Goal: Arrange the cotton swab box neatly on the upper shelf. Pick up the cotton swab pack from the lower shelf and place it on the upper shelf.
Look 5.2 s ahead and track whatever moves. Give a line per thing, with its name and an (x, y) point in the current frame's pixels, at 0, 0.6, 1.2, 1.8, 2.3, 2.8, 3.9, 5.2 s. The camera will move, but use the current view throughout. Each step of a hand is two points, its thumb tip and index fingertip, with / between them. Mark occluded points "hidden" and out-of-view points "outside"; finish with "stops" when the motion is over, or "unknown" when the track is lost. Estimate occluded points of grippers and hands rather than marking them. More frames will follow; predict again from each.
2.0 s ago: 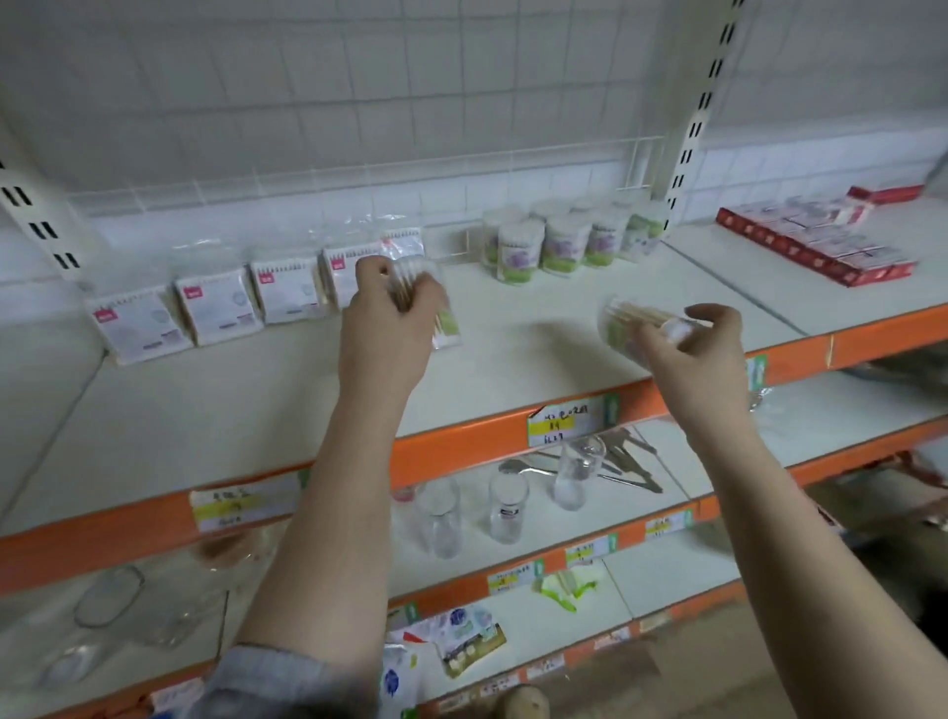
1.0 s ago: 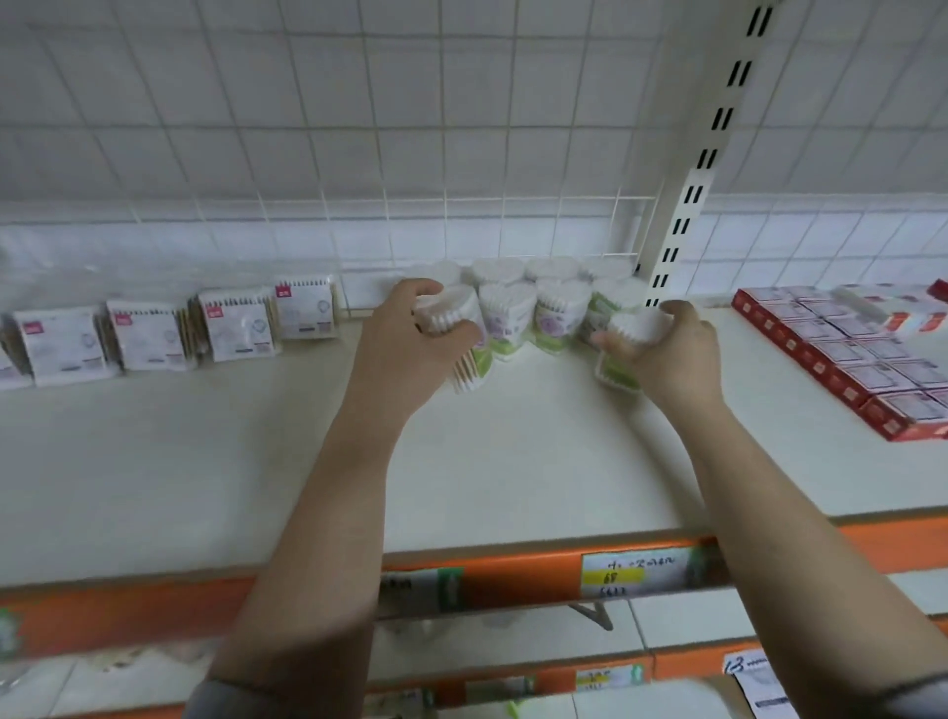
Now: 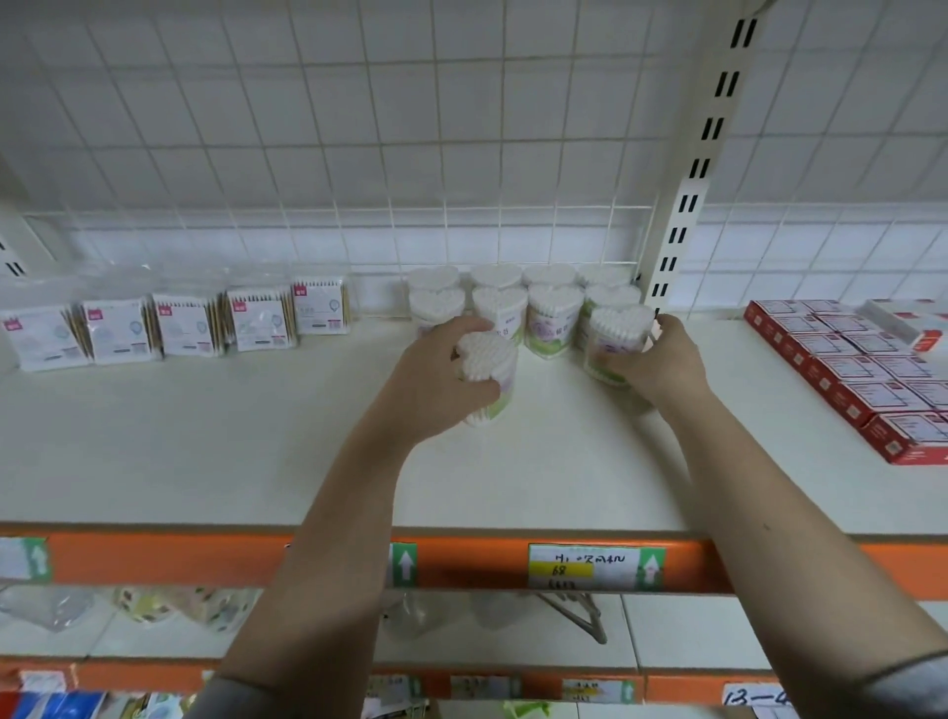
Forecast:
heart-shaped cotton swab box: (486, 377) (516, 361) (560, 352) stops
left hand: (502, 388)/(496, 327) (532, 374)/(533, 328) (558, 350)/(570, 320) (522, 348)/(511, 314) (208, 420)/(209, 381) outside outside outside
right hand: (595, 346)/(650, 317) (624, 395)/(664, 361) (646, 408)/(667, 378) (631, 429)/(644, 387) (442, 481)/(459, 446) (39, 545)/(93, 488) outside outside

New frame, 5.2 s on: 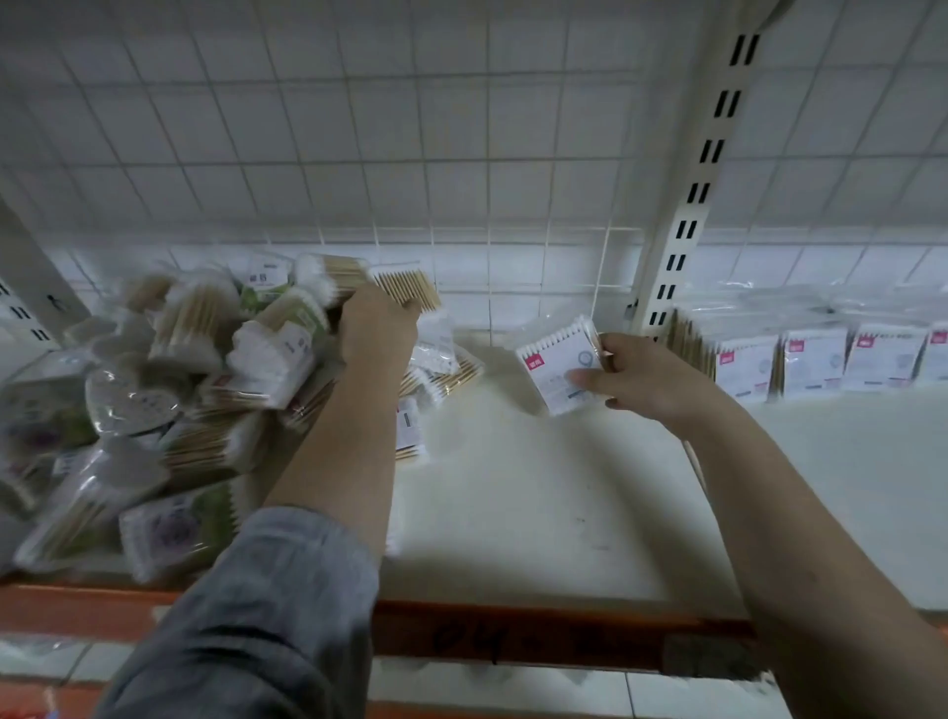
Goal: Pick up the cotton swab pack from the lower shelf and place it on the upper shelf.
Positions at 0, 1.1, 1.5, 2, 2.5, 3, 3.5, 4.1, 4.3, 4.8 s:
flat cotton swab pack with pink logo: (563, 365) outside outside outside outside outside outside outside outside outside
flat cotton swab pack with pink logo: (404, 289) (659, 356) outside outside outside outside outside outside outside outside
left hand: (419, 295)/(388, 314) (654, 354)/(631, 350) outside outside outside outside outside outside outside outside
right hand: (567, 372)/(567, 366) outside outside outside outside outside outside outside outside outside

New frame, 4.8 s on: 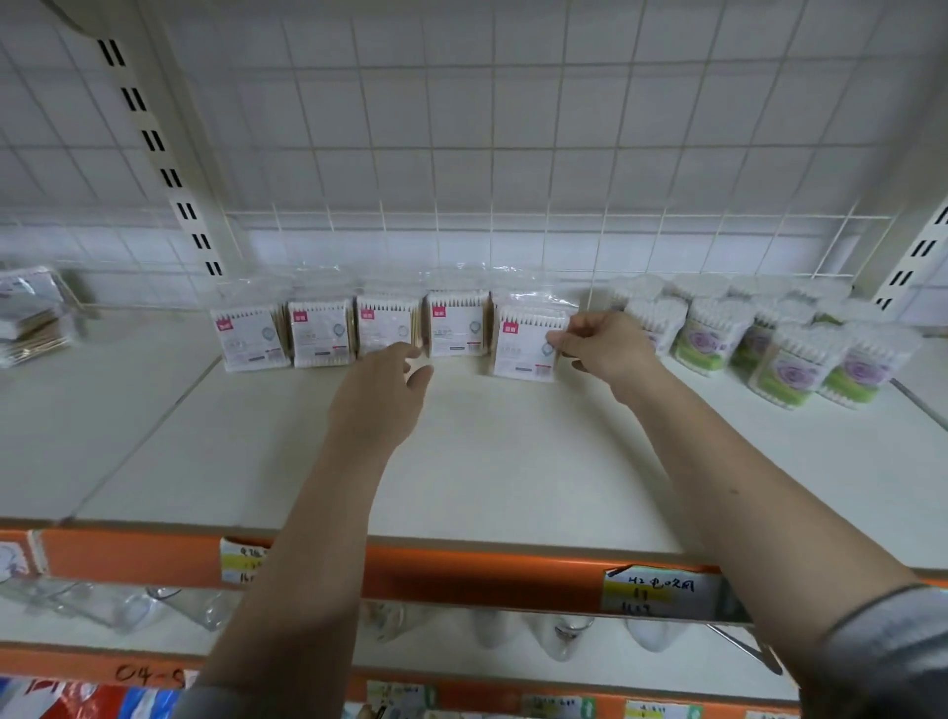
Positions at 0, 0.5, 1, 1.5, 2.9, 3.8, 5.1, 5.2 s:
left hand: (425, 361)/(416, 346) (402, 369)/(390, 357) (351, 375)/(338, 363) (36, 435)/(45, 411) outside outside outside outside
right hand: (548, 336)/(551, 335) (540, 320)/(553, 316) (542, 374)/(550, 388) (331, 453)/(356, 410) outside outside outside outside

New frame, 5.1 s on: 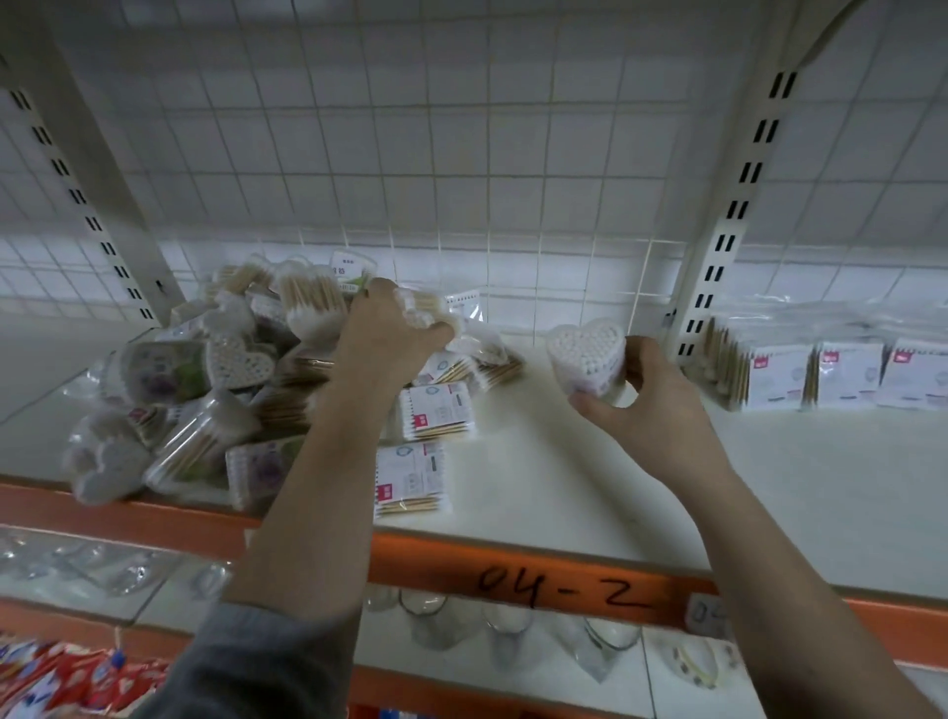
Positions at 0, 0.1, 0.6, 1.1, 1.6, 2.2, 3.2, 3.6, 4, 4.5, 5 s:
heart-shaped cotton swab box: (588, 360) (603, 370) (696, 595) outside outside outside outside outside outside stops
heart-shaped cotton swab box: (419, 311) (423, 324) (467, 464) (792, 613) outside outside outside outside outside outside outside
left hand: (451, 321)/(400, 285) (455, 331)/(404, 293) (510, 477)/(451, 392) (890, 605)/(791, 491) outside outside outside outside outside outside outside
right hand: (571, 393)/(604, 341) (580, 400)/(617, 354) (651, 606)/(722, 555) outside outside outside outside outside outside outside outside

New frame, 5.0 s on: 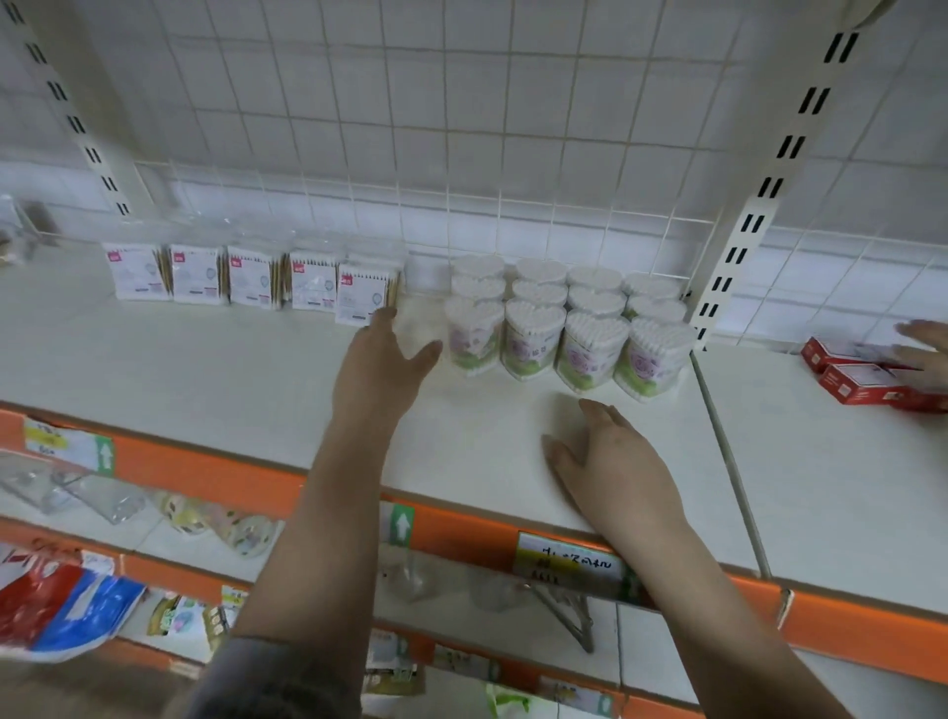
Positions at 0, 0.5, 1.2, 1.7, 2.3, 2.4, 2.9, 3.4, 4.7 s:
left hand: (438, 339)/(391, 303) (150, 379)/(121, 338) outside outside outside outside outside outside outside
right hand: (548, 431)/(581, 390) (312, 436)/(353, 385) outside outside outside outside outside outside outside

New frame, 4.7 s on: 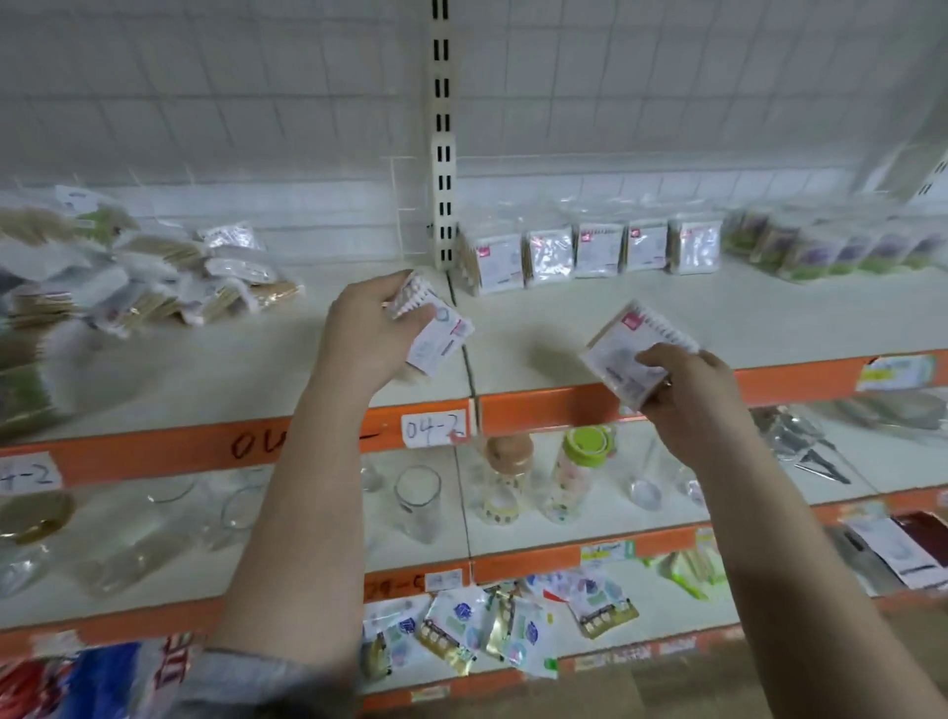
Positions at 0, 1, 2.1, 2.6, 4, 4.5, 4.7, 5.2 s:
flat cotton swab pack with pink logo: (637, 354) (723, 255) (709, 251) (709, 251) hidden hidden hidden hidden
flat cotton swab pack with pink logo: (431, 322) (649, 229) (697, 238) (696, 238) (673, 252) hidden hidden hidden
left hand: (426, 302)/(433, 279) (617, 220)/(619, 205) (658, 235)/(652, 217) (655, 236)/(646, 213) (251, 372)/(256, 356) (129, 323)/(138, 305) (108, 270)/(116, 260) (96, 240)/(107, 229)
right hand: (632, 357)/(639, 348) (723, 238)/(726, 239) (739, 271)/(747, 264) (745, 289)/(743, 272) (506, 369)/(498, 358) (340, 288)/(338, 275) (280, 248)/(285, 242) (215, 237)/(258, 247)

